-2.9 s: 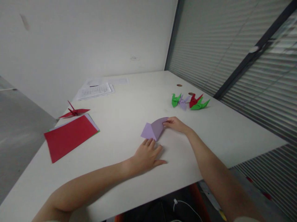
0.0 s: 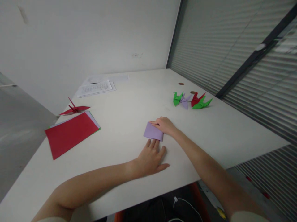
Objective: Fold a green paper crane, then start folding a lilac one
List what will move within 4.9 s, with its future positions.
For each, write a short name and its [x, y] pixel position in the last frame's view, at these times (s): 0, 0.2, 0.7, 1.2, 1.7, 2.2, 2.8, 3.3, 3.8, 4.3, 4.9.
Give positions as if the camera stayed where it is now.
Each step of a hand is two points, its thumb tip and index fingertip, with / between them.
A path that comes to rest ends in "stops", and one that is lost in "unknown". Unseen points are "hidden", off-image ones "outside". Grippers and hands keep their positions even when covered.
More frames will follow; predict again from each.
left hand: [169, 166]/[165, 148] [169, 166]/[164, 148] [169, 166]/[164, 148] [170, 163]/[161, 150] [150, 141]/[148, 136] [148, 138]/[147, 136] [148, 136]/[149, 129] [146, 131]/[148, 129] [150, 137]/[149, 128] stops
right hand: [152, 124]/[149, 122] [152, 124]/[149, 122] [152, 124]/[149, 123] [152, 124]/[149, 122] [152, 124]/[149, 123] [152, 125]/[149, 122] [152, 125]/[148, 122] [152, 125]/[149, 123] [152, 124]/[150, 118] [157, 122]/[156, 121] [157, 124]/[157, 124]

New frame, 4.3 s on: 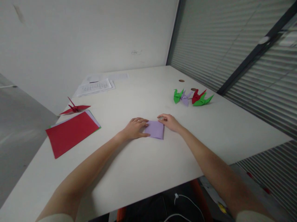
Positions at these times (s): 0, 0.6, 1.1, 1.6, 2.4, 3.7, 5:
left hand: [149, 135]/[149, 126] [149, 136]/[148, 127] [149, 136]/[150, 127] [149, 133]/[150, 126] [149, 133]/[149, 126] [148, 133]/[149, 126] [167, 159]/[167, 140]
right hand: [157, 120]/[156, 118] [157, 122]/[158, 121] [157, 122]/[156, 121] [157, 122]/[156, 121] [154, 120]/[152, 117] [162, 147]/[161, 128] [164, 133]/[161, 125]

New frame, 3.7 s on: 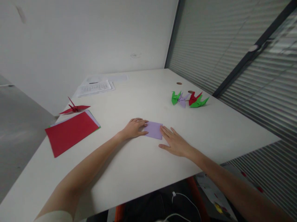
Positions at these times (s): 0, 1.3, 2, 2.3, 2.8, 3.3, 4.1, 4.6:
lilac folded paper sheet: [154, 130] [153, 128] [153, 128] [152, 128] [149, 127] [149, 126] [154, 111] [144, 118]
left hand: [147, 133]/[148, 126] [165, 157]/[165, 140] [165, 157]/[165, 140] [164, 157]/[164, 139] [163, 152]/[161, 138] [164, 152]/[159, 139] [143, 116]/[142, 116] [142, 116]/[141, 118]
right hand: [160, 146]/[159, 128] [162, 132]/[159, 126] [169, 130]/[161, 125] [165, 130]/[160, 125] [156, 111]/[160, 121] [152, 117]/[150, 118] [158, 113]/[160, 113] [155, 119]/[151, 121]

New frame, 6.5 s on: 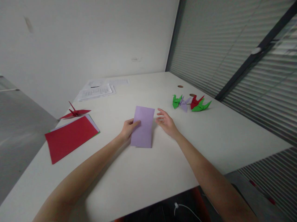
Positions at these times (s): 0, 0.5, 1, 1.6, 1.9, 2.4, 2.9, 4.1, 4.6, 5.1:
lilac folded paper sheet: [143, 126] [147, 128] [149, 132] [150, 130] [143, 124] [148, 127] [148, 129] [139, 126] [148, 124] [149, 127]
left hand: [141, 121]/[141, 122] [144, 123]/[144, 125] [139, 123]/[137, 114] [147, 137]/[153, 136] [147, 134]/[149, 132] [154, 143]/[152, 137] [154, 144]/[152, 140] [133, 121]/[134, 120] [150, 138]/[150, 136] [152, 143]/[153, 139]
right hand: [156, 120]/[157, 108] [155, 121]/[156, 120] [152, 127]/[154, 128] [155, 124]/[154, 121] [155, 140]/[148, 131] [160, 128]/[160, 131] [159, 126]/[159, 126] [155, 128]/[149, 128] [156, 136]/[152, 134] [160, 126]/[161, 129]

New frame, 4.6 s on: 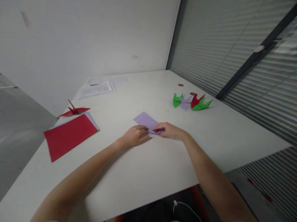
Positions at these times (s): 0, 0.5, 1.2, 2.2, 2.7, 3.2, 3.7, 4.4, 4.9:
left hand: [150, 137]/[150, 135] [152, 142]/[153, 138] [154, 144]/[154, 140] [146, 141]/[152, 141] [147, 139]/[153, 140] [144, 138]/[153, 138] [148, 140]/[155, 137] [148, 140]/[156, 137] [144, 136]/[154, 133]
right hand: [157, 135]/[152, 133] [160, 125]/[161, 127] [159, 124]/[161, 125] stops

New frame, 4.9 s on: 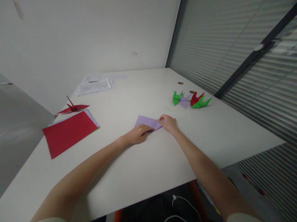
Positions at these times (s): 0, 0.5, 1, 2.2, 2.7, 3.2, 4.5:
left hand: [144, 133]/[154, 130] [149, 137]/[155, 134] [154, 142]/[157, 134] stops
right hand: [158, 119]/[160, 120] [158, 120]/[159, 121] [158, 120]/[160, 121] [160, 120]/[164, 119] [160, 119]/[165, 119] [163, 120]/[165, 121] [164, 132]/[161, 124]

